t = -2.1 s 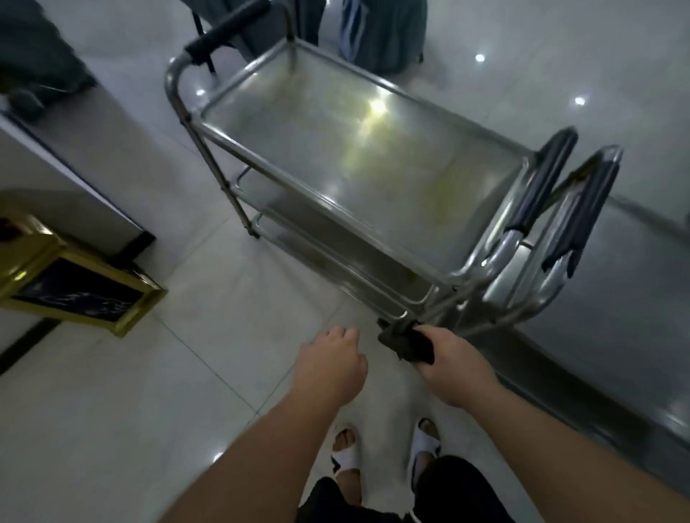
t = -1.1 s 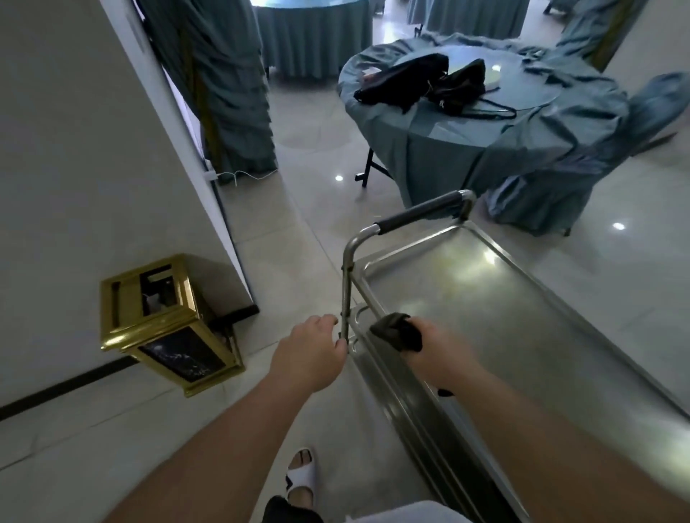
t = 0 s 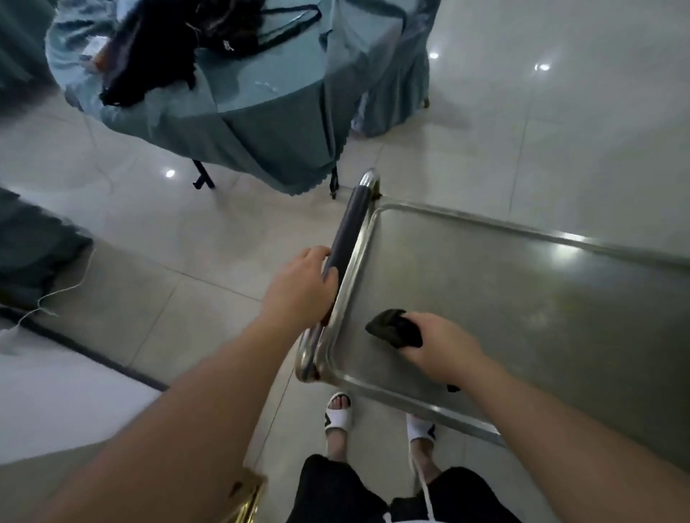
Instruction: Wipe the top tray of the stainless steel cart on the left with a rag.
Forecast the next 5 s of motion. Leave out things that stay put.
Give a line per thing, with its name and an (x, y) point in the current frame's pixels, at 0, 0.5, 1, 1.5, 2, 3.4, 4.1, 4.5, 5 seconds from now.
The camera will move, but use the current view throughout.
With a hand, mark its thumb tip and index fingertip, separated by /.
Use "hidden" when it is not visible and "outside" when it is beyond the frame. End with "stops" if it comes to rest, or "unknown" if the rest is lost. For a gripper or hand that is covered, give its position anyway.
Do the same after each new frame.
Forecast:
dark cleaning rag: (399, 331) (371, 337) (394, 278) (406, 246) (400, 357) (502, 245) (514, 381) (557, 247) (547, 423)
left hand: (334, 265)/(330, 252) (380, 248)/(377, 221) (368, 247)/(365, 212) (367, 249)/(366, 214) (365, 254)/(361, 217) (378, 248)/(365, 215) stops
right hand: (399, 344)/(395, 323) (332, 351)/(330, 319) (349, 289)/(356, 264) (378, 252)/(383, 234) (380, 377)/(375, 351) (481, 252)/(482, 233) (500, 406)/(485, 378) (536, 253)/(539, 232) (523, 430)/(525, 404)

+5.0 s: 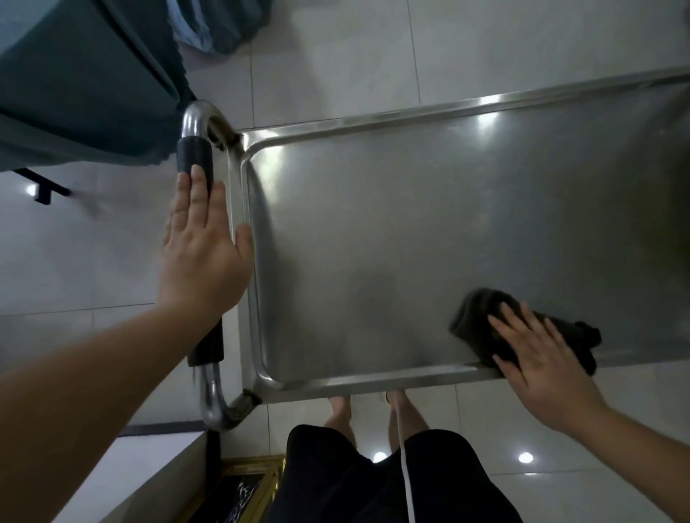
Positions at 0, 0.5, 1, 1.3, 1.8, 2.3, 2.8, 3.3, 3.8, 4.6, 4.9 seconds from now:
dark cleaning rag: (520, 333) (300, 363) (487, 342) (299, 354) (509, 255) (317, 294) (435, 204) (409, 175) (339, 151) (349, 145) (288, 197)
left hand: (242, 218)/(210, 177) (239, 217)/(208, 173) (237, 216)/(207, 171) (237, 213)/(209, 169) (230, 216)/(208, 168) (230, 219)/(209, 168) (228, 220)/(208, 171) (230, 226)/(212, 176) (228, 228)/(212, 178) (231, 224)/(210, 174) (232, 217)/(211, 175)
right hand: (498, 353)/(492, 318) (253, 386)/(250, 348) (454, 334)/(485, 314) (246, 377)/(242, 336) (482, 238)/(515, 231) (286, 330)/(270, 297) (402, 191)/(431, 176) (376, 193)/(377, 165) (296, 166)/(301, 135) (308, 155)/(319, 122) (241, 230)/(232, 199)

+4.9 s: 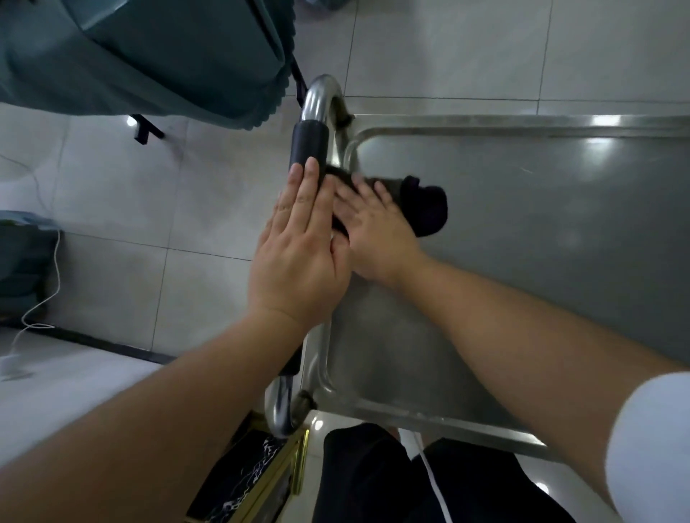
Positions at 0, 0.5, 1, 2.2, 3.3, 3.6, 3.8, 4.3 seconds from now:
dark cleaning rag: (388, 202) (458, 391) (506, 403) outside outside (662, 319) outside outside
left hand: (336, 227)/(321, 174) (348, 233)/(338, 175) (423, 318)/(425, 276) (577, 285)/(548, 241) (564, 285)/(539, 240) stops
right hand: (331, 229)/(327, 191) (417, 418)/(409, 373) (461, 417)/(459, 367) outside outside (611, 347)/(606, 296) outside (675, 263)/outside

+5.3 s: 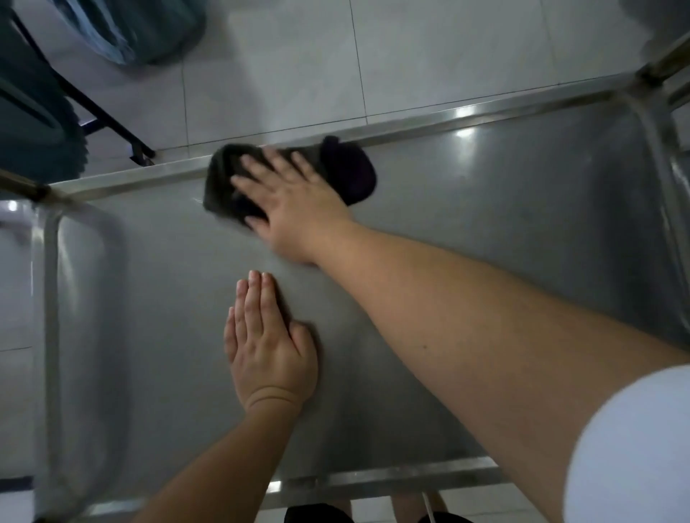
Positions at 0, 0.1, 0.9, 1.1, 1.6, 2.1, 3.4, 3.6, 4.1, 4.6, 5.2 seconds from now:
dark cleaning rag: (289, 178) (269, 189) (648, 212) (684, 380) (564, 164) (573, 401) (432, 436) (404, 366) (334, 182) (343, 403) (293, 301)
left hand: (293, 323)/(259, 277) (291, 324)/(258, 277) (292, 322)/(258, 276) (291, 322)/(258, 275) (292, 322)/(258, 276) (290, 323)/(257, 278) (276, 318)/(257, 272) (189, 332)/(182, 283) (186, 336)/(177, 291) stops
right hand: (247, 218)/(237, 174) (238, 235)/(219, 196) (608, 228)/(614, 184) (632, 393)/(644, 338) (517, 185)/(515, 143) (534, 433)/(513, 381) (403, 476)/(381, 422) (377, 405)/(359, 356) (298, 204)/(304, 165) (338, 457)/(298, 409) (256, 338)/(258, 286)

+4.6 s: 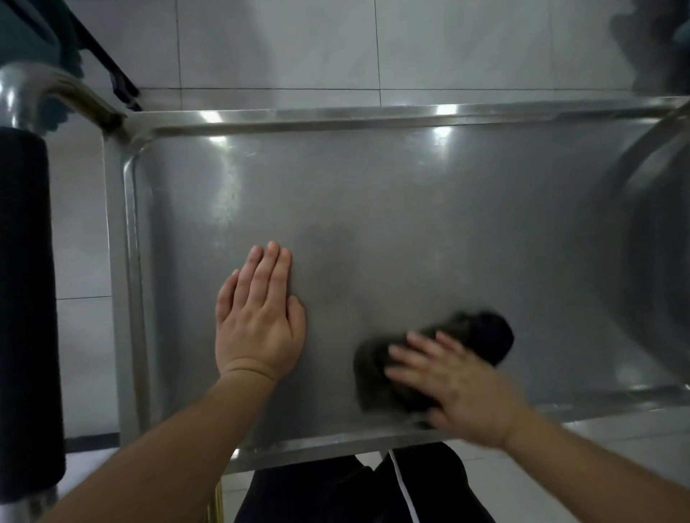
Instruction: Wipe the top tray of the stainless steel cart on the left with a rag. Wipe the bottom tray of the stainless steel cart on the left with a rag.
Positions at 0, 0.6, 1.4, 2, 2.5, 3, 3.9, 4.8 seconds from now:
dark cleaning rag: (431, 361) (401, 266) (439, 462) outside outside outside (219, 356) (366, 322)
left hand: (287, 294)/(275, 248) (287, 295)/(275, 250) (369, 441)/(346, 401) outside outside outside (202, 388)/(200, 391) (197, 389)/(198, 382)
right hand: (426, 407)/(389, 367) (358, 300)/(361, 250) (426, 491)/(399, 449) outside outside outside (215, 371)/(222, 344) (356, 327)/(364, 312)

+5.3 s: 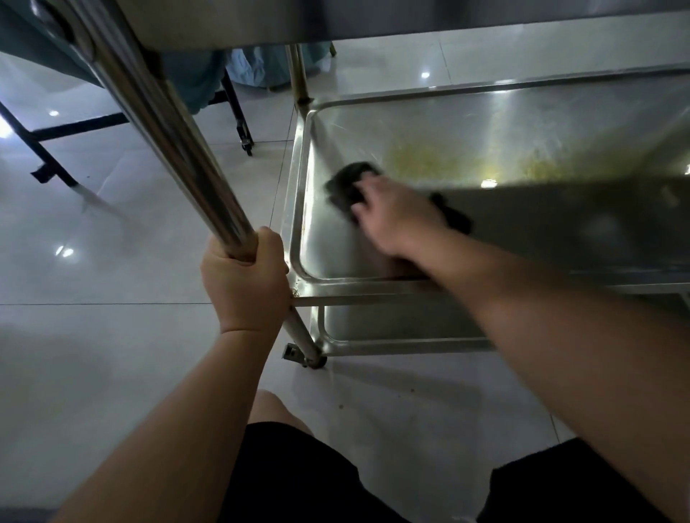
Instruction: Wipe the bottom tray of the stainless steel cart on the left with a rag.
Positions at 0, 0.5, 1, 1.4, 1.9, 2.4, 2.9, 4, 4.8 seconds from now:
dark cleaning rag: (383, 203) (386, 178) (375, 260) (322, 212) (408, 261) (553, 244) outside outside outside
left hand: (260, 234)/(255, 257) (260, 235)/(259, 257) (262, 235)/(259, 255) (261, 238)/(260, 254) (275, 256)/(266, 272) (463, 293)/(459, 279) (564, 243)/(528, 224) (551, 248)/(522, 242) (547, 248)/(526, 244)
right hand: (357, 204)/(363, 186) (356, 176)/(369, 168) (354, 277)/(335, 256) (287, 222)/(284, 197) (374, 278)/(360, 245) (525, 254)/(493, 227) outside outside outside

